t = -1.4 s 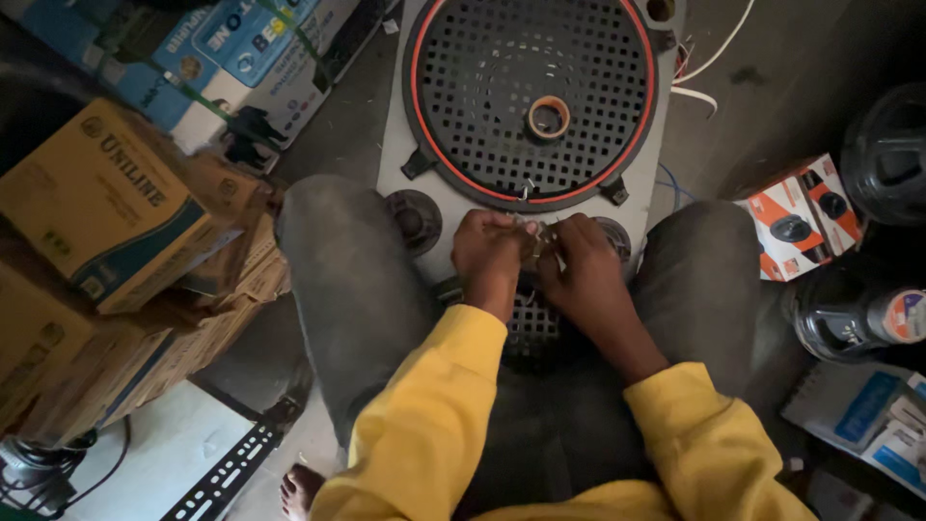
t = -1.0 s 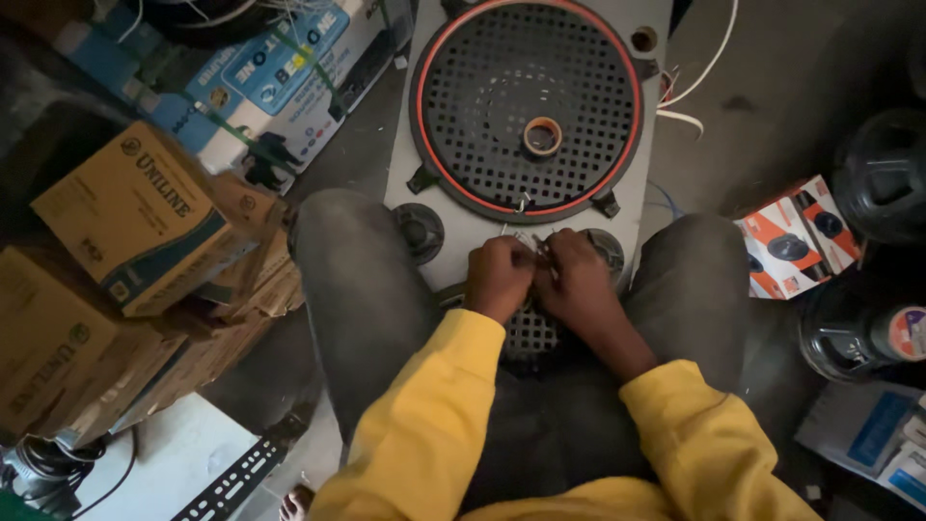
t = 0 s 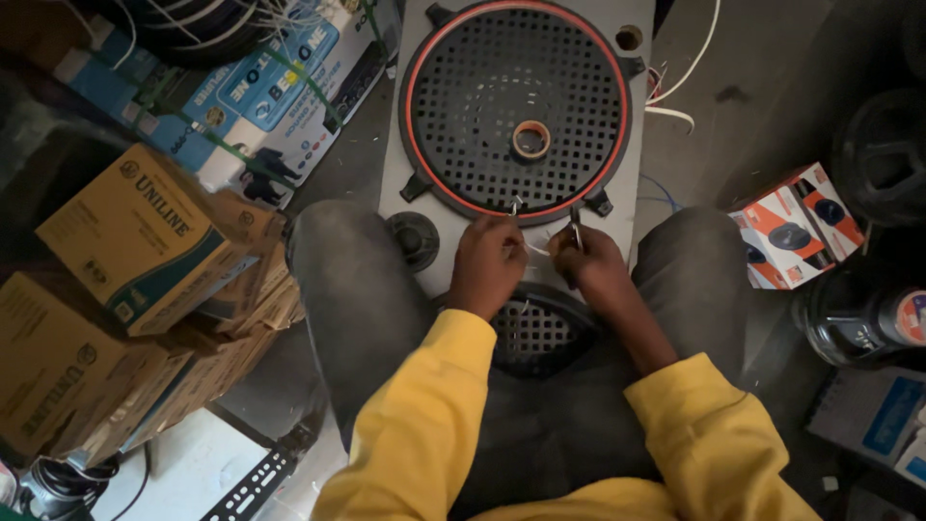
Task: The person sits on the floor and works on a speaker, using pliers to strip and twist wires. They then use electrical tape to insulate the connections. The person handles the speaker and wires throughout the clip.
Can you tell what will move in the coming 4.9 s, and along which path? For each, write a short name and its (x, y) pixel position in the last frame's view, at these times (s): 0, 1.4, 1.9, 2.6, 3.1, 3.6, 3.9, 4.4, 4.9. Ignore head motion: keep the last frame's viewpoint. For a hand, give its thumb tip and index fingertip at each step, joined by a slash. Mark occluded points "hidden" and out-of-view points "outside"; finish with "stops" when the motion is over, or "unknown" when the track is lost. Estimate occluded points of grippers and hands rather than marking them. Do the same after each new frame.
blue-handled wire stripper pliers: (576, 236) (564, 256) (562, 250) (575, 249) (594, 236) (591, 239) (575, 253) stops
thin white speaker wires: (527, 245) (516, 229) (518, 231) (507, 238) (508, 238) (513, 238) (509, 241) (509, 239) (507, 229)
left hand: (518, 249)/(516, 243) (502, 234)/(521, 223) (505, 237)/(524, 225) (535, 251)/(512, 245) (511, 250)/(508, 252) (513, 251)/(513, 246) (531, 256)/(512, 253) (529, 253)/(505, 263) (518, 242)/(515, 233)
right hand: (559, 257)/(559, 258) (547, 266)/(546, 248) (540, 274)/(533, 263) (534, 269)/(525, 256) (534, 263)/(533, 260) (527, 271)/(520, 265) (529, 274)/(523, 259) (530, 271)/(523, 256) (539, 276)/(537, 271)

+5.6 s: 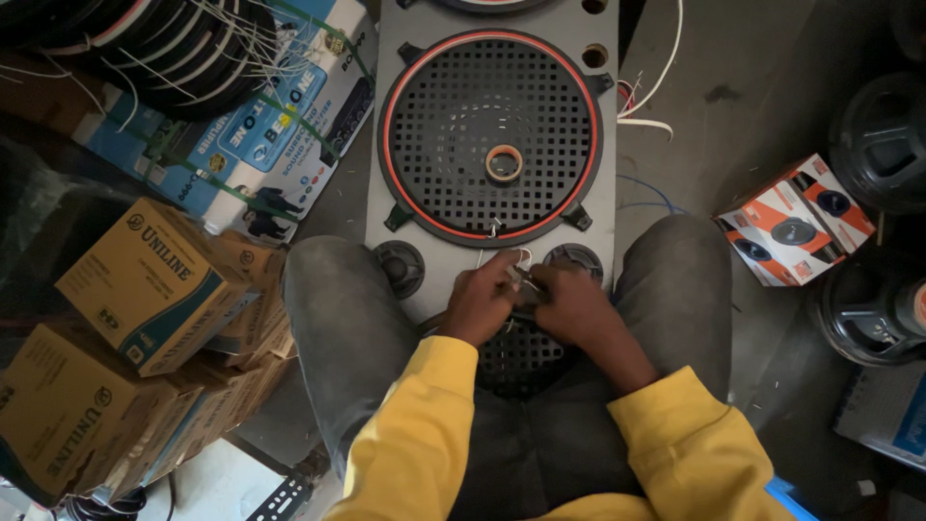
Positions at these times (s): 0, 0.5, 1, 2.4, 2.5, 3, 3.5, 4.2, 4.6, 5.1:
blue-handled wire stripper pliers: (531, 284) (534, 283) (536, 285) (542, 232) stops
thin white speaker wires: (517, 260) (521, 261) (515, 267) (493, 264) (488, 261) (497, 253) (500, 251) (492, 248) stops
left hand: (516, 287)/(526, 255) (514, 277)/(515, 269) (538, 281)/(514, 279) (487, 229)/(490, 233) (487, 233)/(491, 230) (493, 240)/(504, 236) (506, 255)/(507, 250) (496, 246)/(483, 238) (499, 252)/(486, 246) (494, 245)/(483, 242)
right hand: (532, 302)/(533, 283) (541, 295)/(532, 289) (541, 297)/(537, 307) (481, 332)/(474, 318) (486, 319)/(484, 315) (504, 250)/(494, 238) (499, 244)/(498, 237) (502, 249)/(504, 244) (502, 242)/(506, 233) (510, 246)/(499, 238)

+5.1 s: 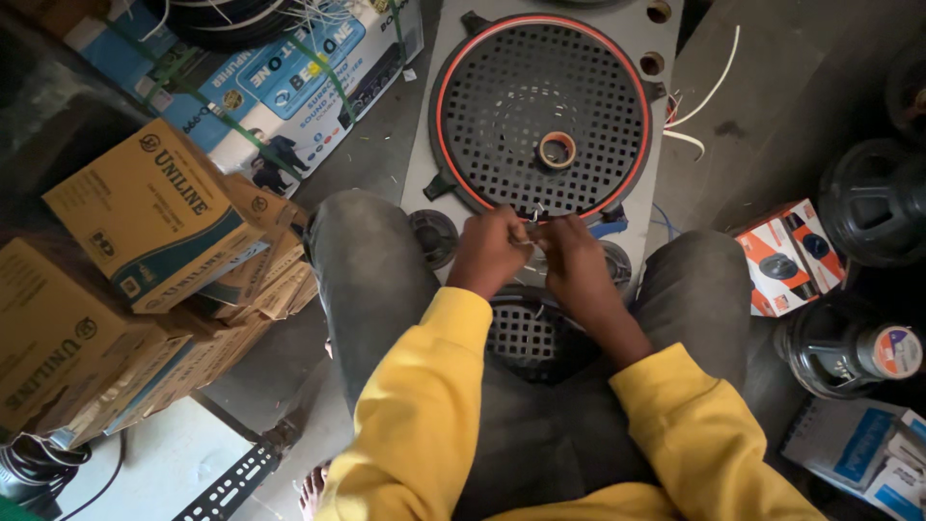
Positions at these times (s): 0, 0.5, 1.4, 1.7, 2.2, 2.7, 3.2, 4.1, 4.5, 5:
right hand: (546, 243)/(538, 234) (548, 259)/(548, 248) (547, 252)/(544, 242) (544, 259)/(545, 237) (541, 251)/(556, 229) (539, 251)/(540, 251) (550, 237)/(542, 262) (537, 249)/(541, 246) (543, 255)/(551, 241) (542, 254)/(552, 231)

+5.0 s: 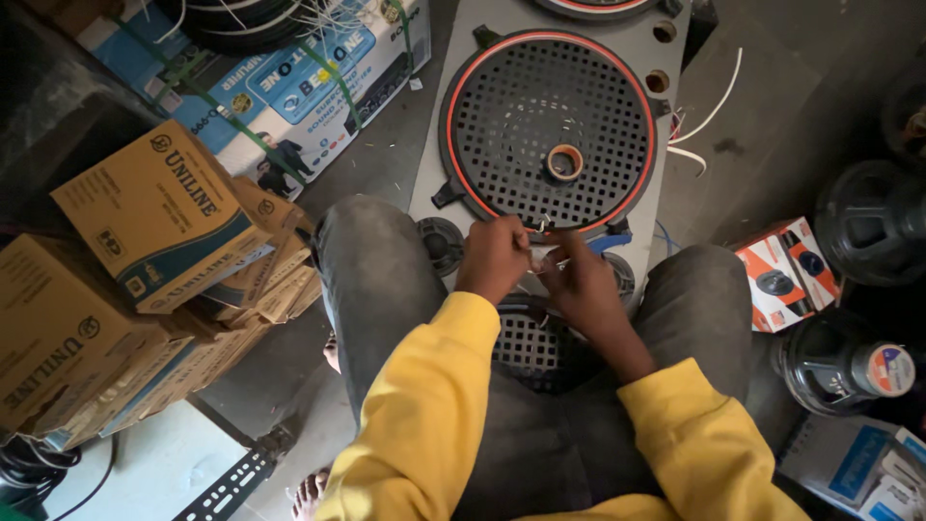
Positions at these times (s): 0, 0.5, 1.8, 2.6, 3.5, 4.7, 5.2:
left hand: (529, 251)/(522, 246) (528, 250)/(515, 239) (531, 263)/(546, 257) (535, 256)/(541, 246) (539, 260)/(546, 250) stops
right hand: (541, 267)/(551, 244) (547, 266)/(564, 244) (579, 264)/(574, 237) (565, 271)/(556, 245) (558, 270)/(558, 263) (564, 261)/(573, 242) (550, 282)/(546, 268)

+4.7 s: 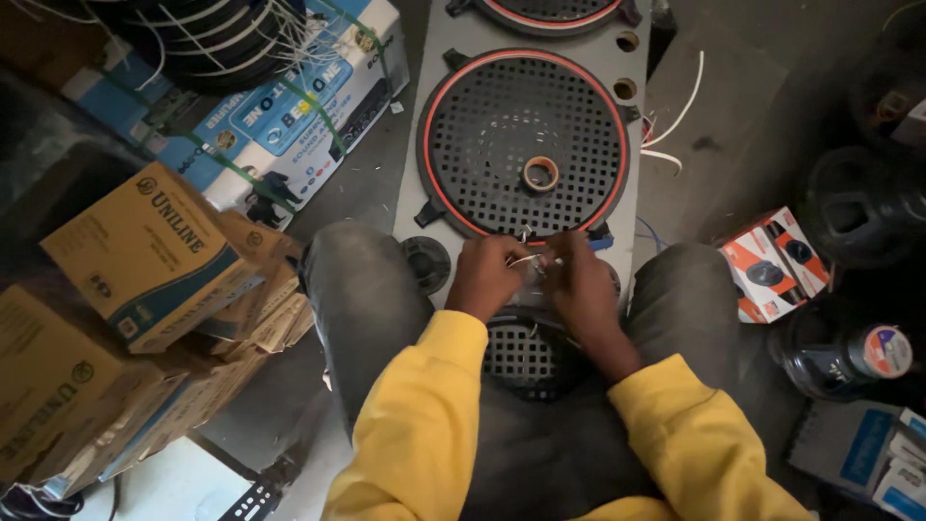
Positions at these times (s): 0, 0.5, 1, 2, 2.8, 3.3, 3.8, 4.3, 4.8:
right hand: (548, 263)/(554, 243) (539, 285)/(534, 272) (538, 264)/(533, 277) (548, 280)/(556, 255) (541, 260)/(552, 231) (540, 267)/(534, 243) (541, 262)/(534, 266) (543, 274)/(545, 260) (538, 278)/(537, 258)

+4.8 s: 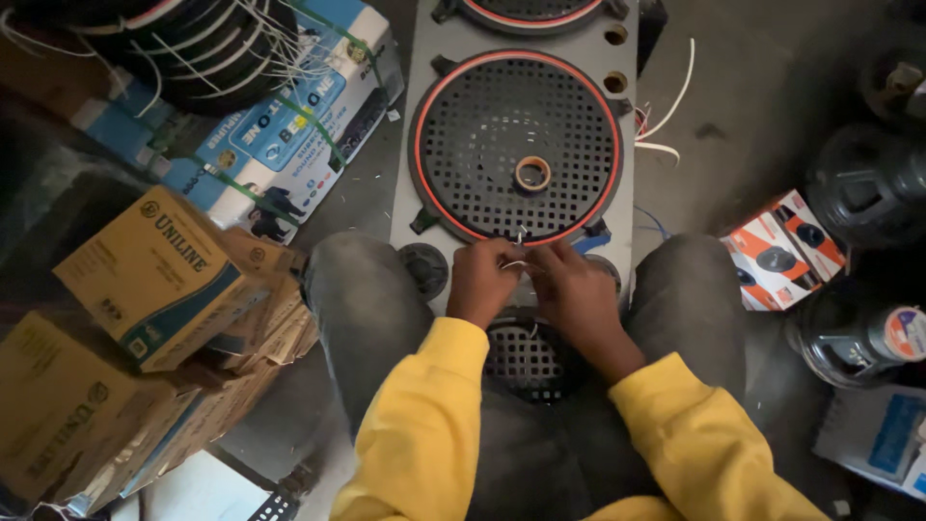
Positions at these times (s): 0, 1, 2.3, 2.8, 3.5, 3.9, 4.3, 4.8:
thin white speaker wires: (517, 265) (514, 277) (522, 261) (529, 284) (532, 288) (523, 271) stops
roll of black electrical tape: (531, 175) (531, 175) (531, 175) (531, 175) (531, 175) (531, 175) (532, 215) (566, 249)
left hand: (520, 263)/(520, 253) (509, 262)/(506, 255) (518, 291)/(511, 286) (525, 296)/(499, 286) (502, 280)/(511, 276) (495, 225)/(483, 214) (526, 198)/(534, 172) (561, 202)/(588, 190)
right hand: (536, 275)/(533, 256) (537, 270)/(532, 252) (535, 292)/(526, 298) (541, 300)/(540, 300) (540, 282)/(534, 284) (531, 218)/(546, 178) (562, 218)/(568, 202) (631, 232)/(653, 183)

